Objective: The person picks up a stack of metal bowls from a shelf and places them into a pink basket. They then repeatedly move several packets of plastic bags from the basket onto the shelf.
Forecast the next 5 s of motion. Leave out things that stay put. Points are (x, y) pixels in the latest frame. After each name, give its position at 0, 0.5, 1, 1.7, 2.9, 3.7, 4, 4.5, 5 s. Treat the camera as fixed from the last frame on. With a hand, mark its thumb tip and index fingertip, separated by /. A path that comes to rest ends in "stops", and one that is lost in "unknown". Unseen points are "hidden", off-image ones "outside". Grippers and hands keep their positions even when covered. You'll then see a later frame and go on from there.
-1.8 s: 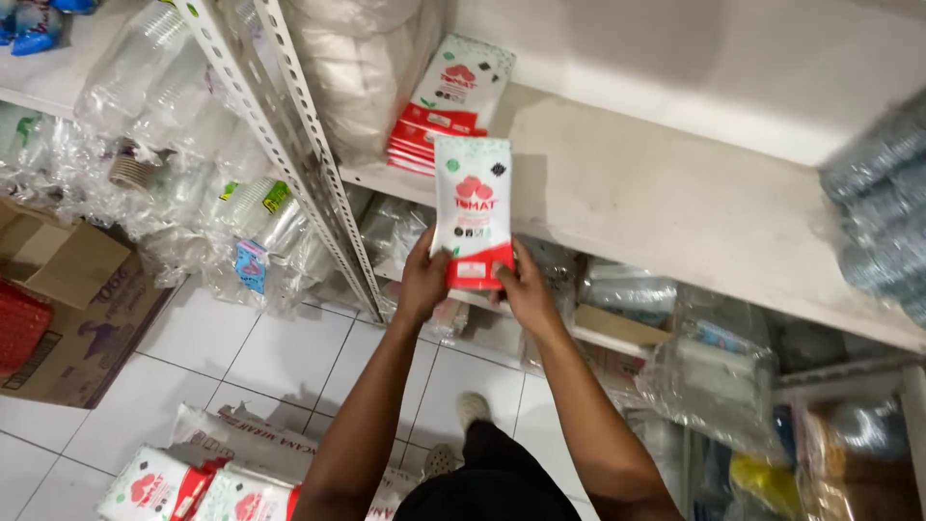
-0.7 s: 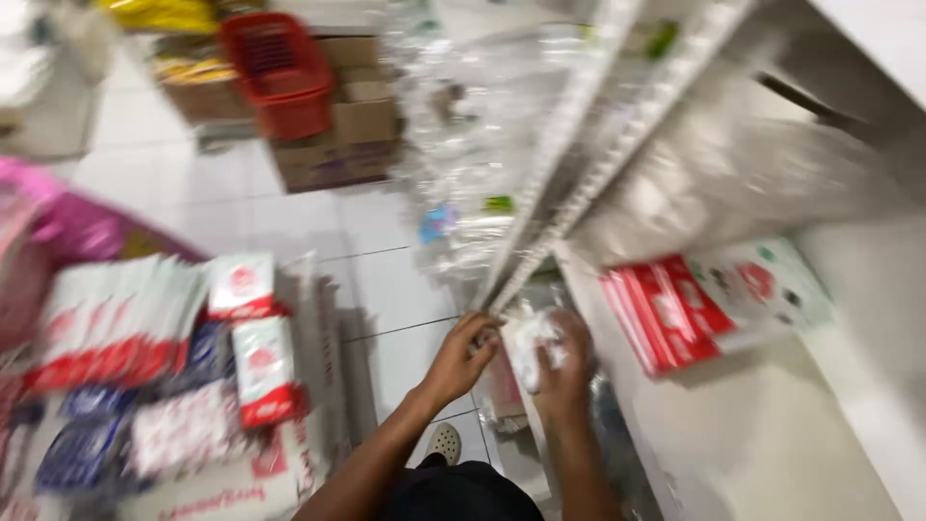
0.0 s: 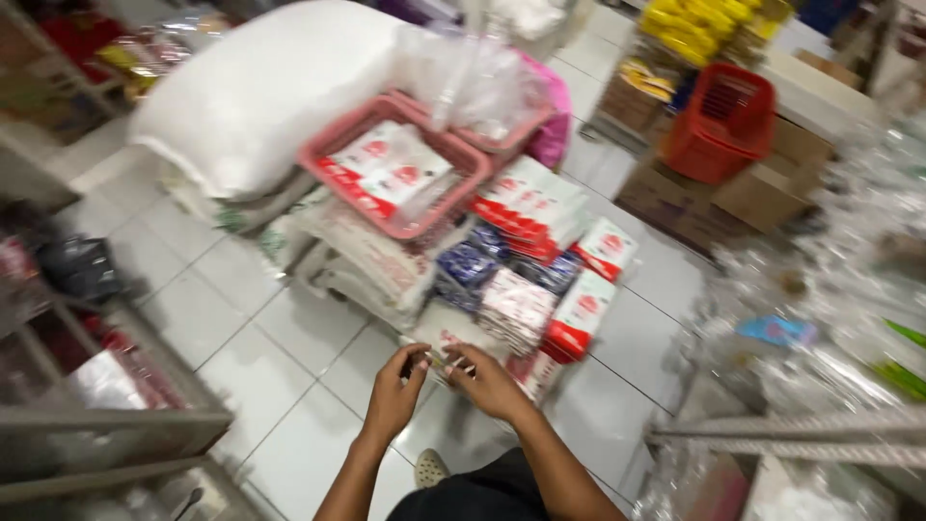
white and red Tomat plastic bag packet: (368, 153) (368, 153) (368, 153) (382, 141) (354, 156) (554, 417) (713, 463) outside outside
left hand: (424, 364)/(427, 349) (308, 300)/(311, 290) (311, 210)/(315, 207) (354, 177)/(356, 164) (342, 165)/(364, 156) (536, 409)/(580, 403) (657, 445)/(724, 435) outside outside
right hand: (448, 371)/(444, 353) (363, 273)/(359, 262) (370, 173)/(369, 174) (364, 170)/(381, 182) (356, 194)/(367, 193) (542, 444)/(559, 442) (685, 497)/(703, 499) outside outside

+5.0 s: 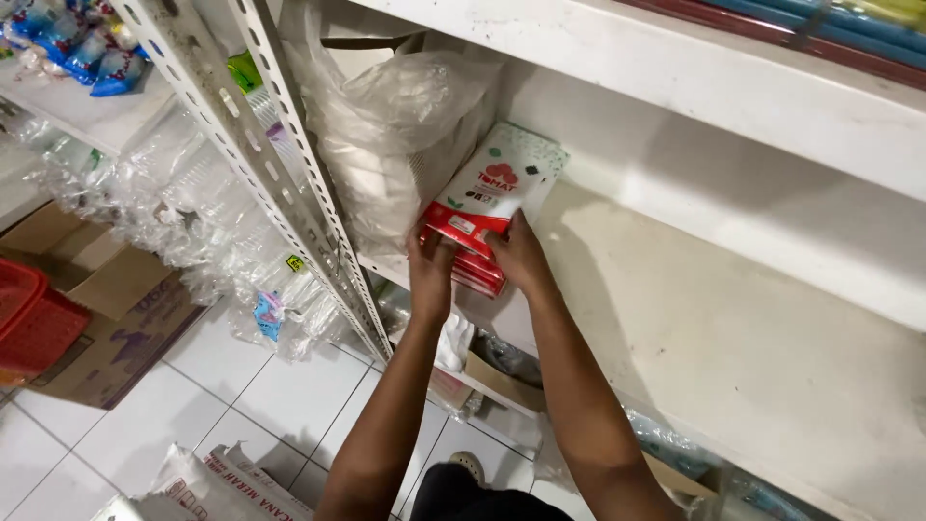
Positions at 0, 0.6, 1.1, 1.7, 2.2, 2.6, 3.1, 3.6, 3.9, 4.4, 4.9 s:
left hand: (447, 246)/(435, 218) (441, 312)/(427, 284) outside outside outside outside outside outside outside outside outside
right hand: (488, 235)/(498, 218) (486, 256)/(505, 226) outside outside outside outside outside outside outside outside outside

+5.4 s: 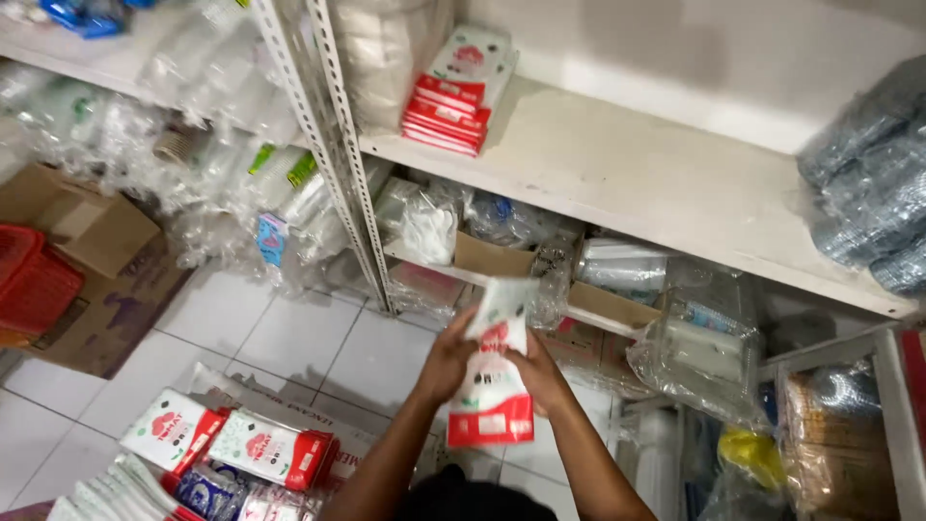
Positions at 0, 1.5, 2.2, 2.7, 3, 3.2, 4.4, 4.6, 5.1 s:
white and red Tomat plastic bag packet: (493, 362) outside outside stops
left hand: (474, 346)/(477, 302) (454, 81)/(445, 84) (391, 439)/(372, 435) outside outside outside outside outside outside
right hand: (503, 351)/(501, 325) (493, 62)/(496, 51) (396, 349)/(381, 353) outside outside outside outside outside outside

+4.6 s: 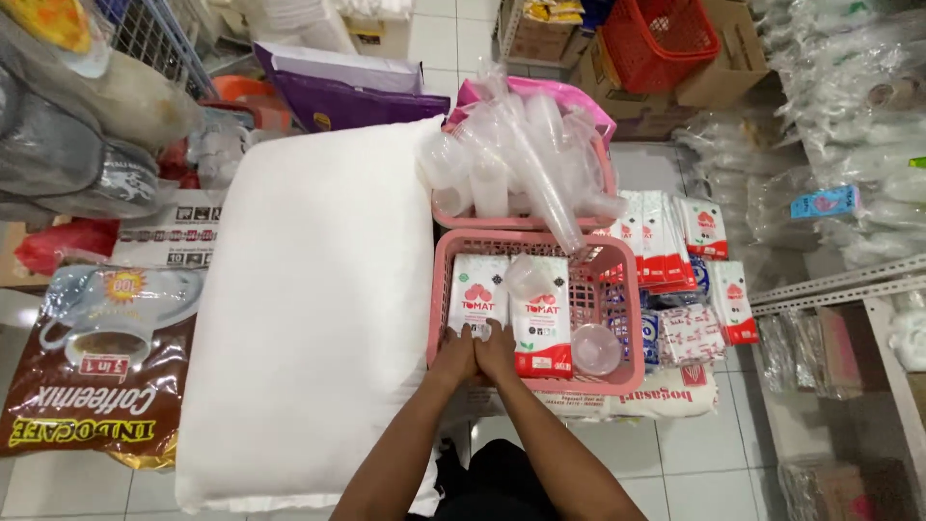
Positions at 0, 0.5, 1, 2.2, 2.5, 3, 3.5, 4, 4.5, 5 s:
white and red Tomat plastic bag packet: (477, 305) (465, 293) (540, 359) outside outside outside outside outside stops
left hand: (481, 359)/(465, 324) (472, 341)/(460, 314) (517, 368)/(510, 343) outside outside outside outside outside (815, 468)/(796, 453) outside
right hand: (477, 334)/(491, 315) (479, 321)/(487, 318) (563, 363)/(547, 335) outside outside outside outside outside (854, 374)/(831, 354) (714, 510)/(687, 501)

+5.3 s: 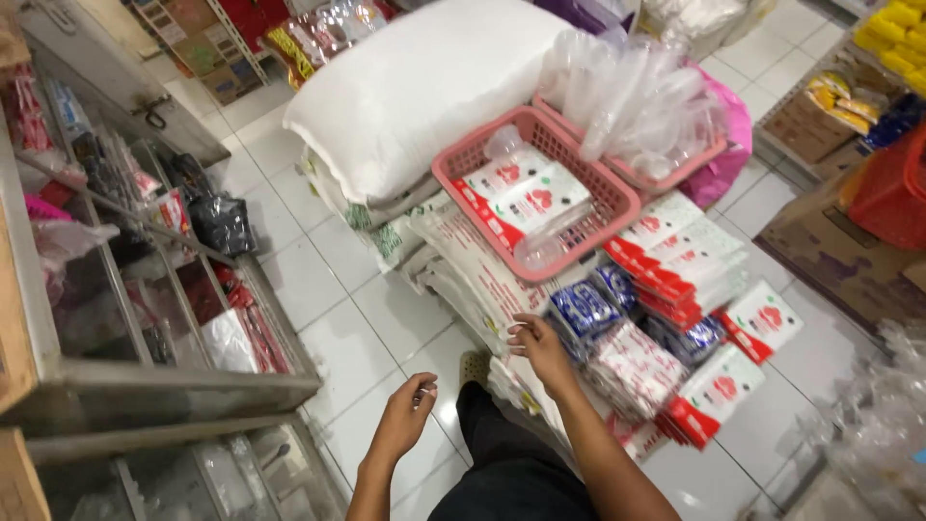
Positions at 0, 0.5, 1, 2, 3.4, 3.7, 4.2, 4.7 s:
white and red Tomat plastic bag packet: (499, 179) (499, 179) (499, 179) (506, 208) outside outside hidden hidden
left hand: (434, 393)/(434, 381) (447, 252)/(449, 242) (466, 237)/(473, 221) (491, 212)/(493, 218) outside outside outside outside
right hand: (520, 329)/(515, 317) (499, 224)/(505, 216) (472, 240)/(493, 234) (534, 248)/(516, 245) outside outside outside unknown

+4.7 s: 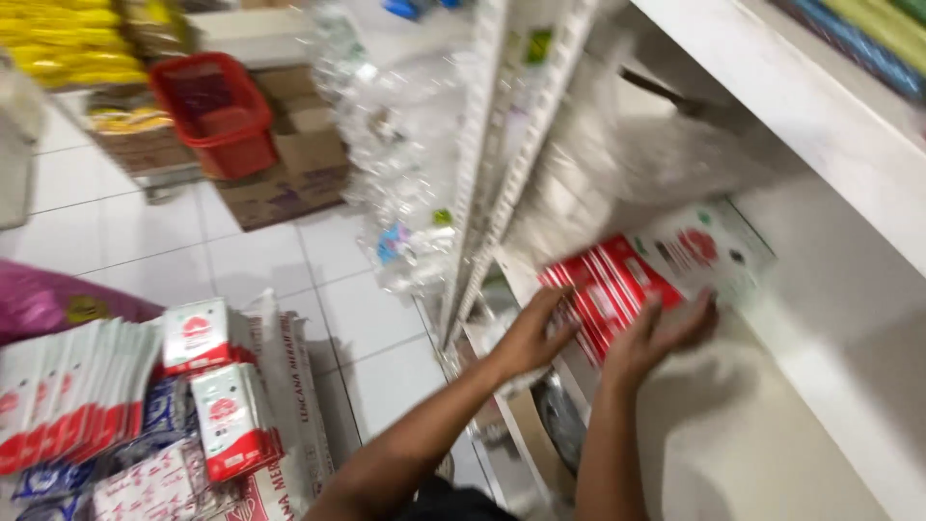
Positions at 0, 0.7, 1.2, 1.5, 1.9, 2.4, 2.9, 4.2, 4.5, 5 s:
left hand: (574, 325)/(573, 287) outside outside outside outside outside outside outside outside outside
right hand: (650, 296)/(699, 293) outside outside outside outside outside outside outside outside outside

